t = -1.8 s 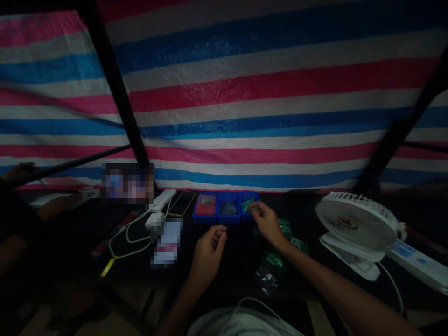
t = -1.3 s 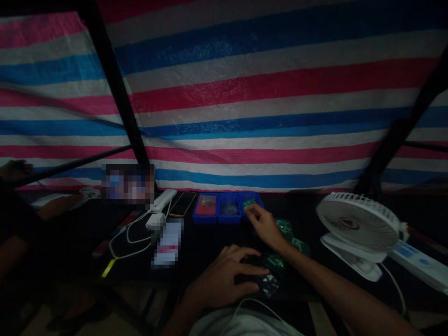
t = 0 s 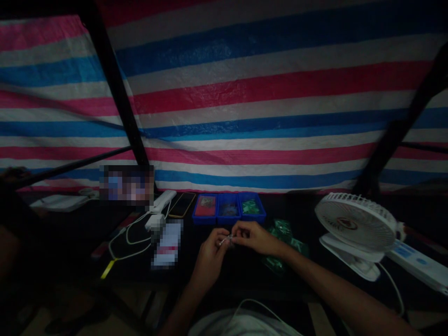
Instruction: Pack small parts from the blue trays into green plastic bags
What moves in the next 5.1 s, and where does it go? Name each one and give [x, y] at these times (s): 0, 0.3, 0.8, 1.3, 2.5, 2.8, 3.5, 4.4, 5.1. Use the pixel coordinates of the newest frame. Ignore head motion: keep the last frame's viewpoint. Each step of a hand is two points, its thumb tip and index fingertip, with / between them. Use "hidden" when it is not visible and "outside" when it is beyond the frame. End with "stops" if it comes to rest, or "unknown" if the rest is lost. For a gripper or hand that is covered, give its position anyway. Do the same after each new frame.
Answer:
clear bag of dark parts: [228, 241] [229, 240] [229, 241] [231, 236] [231, 235] [231, 236] [231, 230] [229, 210] [228, 210]
left hand: [230, 240]/[230, 236] [229, 238]/[230, 239] [231, 239]/[232, 244] [229, 237]/[231, 236] [230, 237]/[231, 240] [229, 238]/[231, 237] [226, 236]/[227, 228] [226, 236]/[224, 228] [252, 271]/[257, 250]
right hand: [231, 241]/[233, 239] [233, 235]/[237, 236] [233, 234]/[238, 238] [236, 230]/[233, 230] [234, 233]/[235, 233] [236, 227]/[235, 231] [236, 225]/[236, 231] [236, 225]/[232, 211] [245, 210]/[242, 206]

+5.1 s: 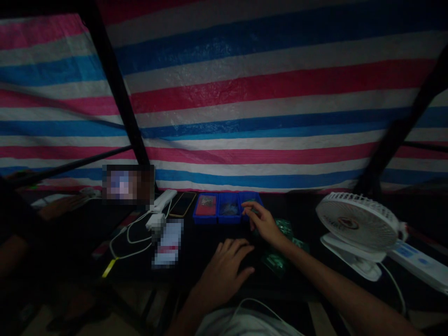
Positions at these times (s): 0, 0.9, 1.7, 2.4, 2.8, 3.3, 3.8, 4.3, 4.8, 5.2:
green plastic bag: [274, 263] [241, 245] [234, 244] [250, 256] [243, 265] [234, 244] [230, 238] [228, 231] stops
left hand: [252, 270]/[258, 250] [239, 253]/[237, 251] [236, 250]/[238, 242] [252, 277]/[261, 267] [254, 282]/[256, 261] [235, 246]/[239, 242] [231, 237]/[233, 238] [224, 235]/[229, 229] [227, 237]/[222, 226] [228, 234]/[228, 235]
right hand: [246, 209]/[242, 206] [247, 208]/[244, 210] [239, 219]/[238, 224] [238, 221]/[237, 226] [237, 222]/[236, 228] [237, 223]/[236, 229] [235, 232]/[234, 234] [237, 227]/[235, 229] [234, 233]/[236, 229] [236, 230]/[236, 229]

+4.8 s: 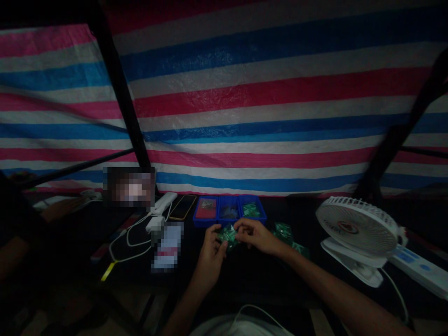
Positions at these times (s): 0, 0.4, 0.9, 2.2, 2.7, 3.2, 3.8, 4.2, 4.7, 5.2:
left hand: [227, 240]/[221, 229] [227, 237]/[228, 238] [227, 238]/[226, 237] [224, 236]/[228, 237] [228, 240]/[223, 233] [230, 240]/[226, 235] [230, 240]/[230, 237] [228, 240]/[229, 235] [227, 240]/[229, 236] [227, 240]/[222, 231]
right hand: [234, 237]/[236, 232] [236, 234]/[235, 232] [234, 236]/[237, 233] [238, 227]/[236, 232] [234, 238]/[235, 232] [234, 241]/[236, 233] [235, 234]/[233, 234] [240, 232]/[232, 232] [243, 231]/[233, 230] [244, 230]/[233, 230]

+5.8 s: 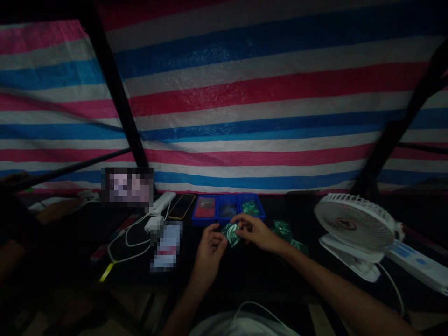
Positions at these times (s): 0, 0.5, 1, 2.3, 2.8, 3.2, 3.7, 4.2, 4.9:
green plastic bag: [232, 234] [231, 235] [232, 231] [230, 230] [231, 234] [232, 235] [231, 234] [231, 233] [246, 206]
left hand: [226, 238]/[219, 227] [229, 238]/[227, 237] [224, 234]/[227, 233] stops
right hand: [234, 232]/[231, 224] [234, 235]/[235, 232] [236, 226]/[233, 229] [234, 232]/[234, 232] [235, 230]/[233, 229] [235, 231]/[233, 219] [236, 229]/[232, 230] [235, 232]/[234, 230] [252, 208]/[249, 207]

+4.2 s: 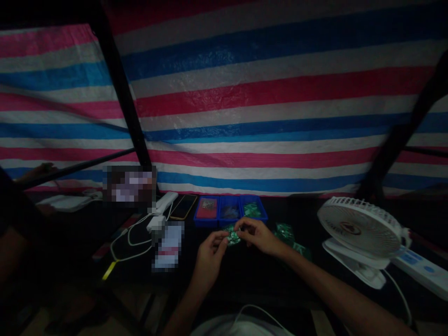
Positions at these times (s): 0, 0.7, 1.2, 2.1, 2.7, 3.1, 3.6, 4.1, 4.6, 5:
green plastic bag: [233, 235] [249, 208] [250, 210] stops
green plastic bag: hidden [255, 236] [255, 236] [255, 236] [255, 236] [252, 237] [231, 244] [231, 235] stops
green plastic bag: [284, 231] [284, 231] [284, 231] [284, 231] [276, 241] [269, 248] [242, 251] [240, 243] hidden hidden
green plastic bag: [302, 250] [302, 250] [302, 250] [302, 250] [286, 255] [280, 266] [251, 267] [249, 257] stops
left hand: [229, 239]/[229, 236] [226, 238]/[227, 234] [227, 239]/[228, 235] [228, 240]/[229, 236] [228, 240]/[231, 239] [229, 239]/[232, 240] [226, 237]/[228, 238] [223, 236]/[223, 231] [227, 237]/[226, 246] [227, 236]/[226, 245]
right hand: [236, 234]/[236, 232] [254, 210]/[251, 209] [256, 212]/[253, 213] [254, 214]/[251, 212] [273, 253]/[270, 225] [268, 264]/[258, 240] [245, 271]/[231, 252] [237, 234]/[233, 235] [230, 228]/[237, 239] [233, 230]/[239, 236]

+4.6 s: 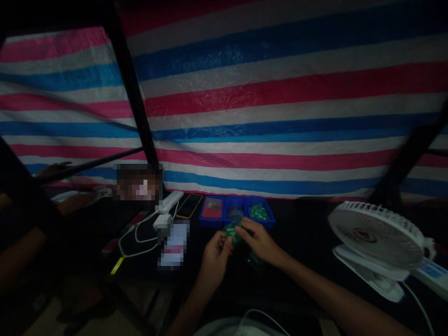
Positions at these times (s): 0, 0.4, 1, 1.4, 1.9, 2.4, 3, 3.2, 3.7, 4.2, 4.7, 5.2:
green plastic bag: [232, 233] [236, 234] [235, 237] [235, 235] [235, 238] [235, 233] [234, 232] [234, 238] [234, 234] [234, 234] [254, 211] [257, 212]
left hand: [233, 237]/[231, 246] [233, 237]/[232, 246] [232, 238]/[228, 234] [232, 238]/[228, 233] [228, 234]/[231, 234] [232, 238]/[225, 230] [227, 233]/[229, 234] [228, 234]/[227, 234] [230, 237]/[227, 232] [230, 236]/[227, 235] [227, 235]/[226, 234] [231, 242]/[235, 237]
right hand: [236, 228]/[243, 240] [239, 231]/[245, 237] [240, 231]/[237, 233] [237, 238]/[237, 233] [241, 229]/[237, 231] [239, 236]/[237, 221] [241, 230]/[236, 230] [242, 228]/[236, 230] [237, 236]/[238, 223] [238, 233]/[237, 234] [252, 218]/[246, 211] [256, 218]/[255, 209]

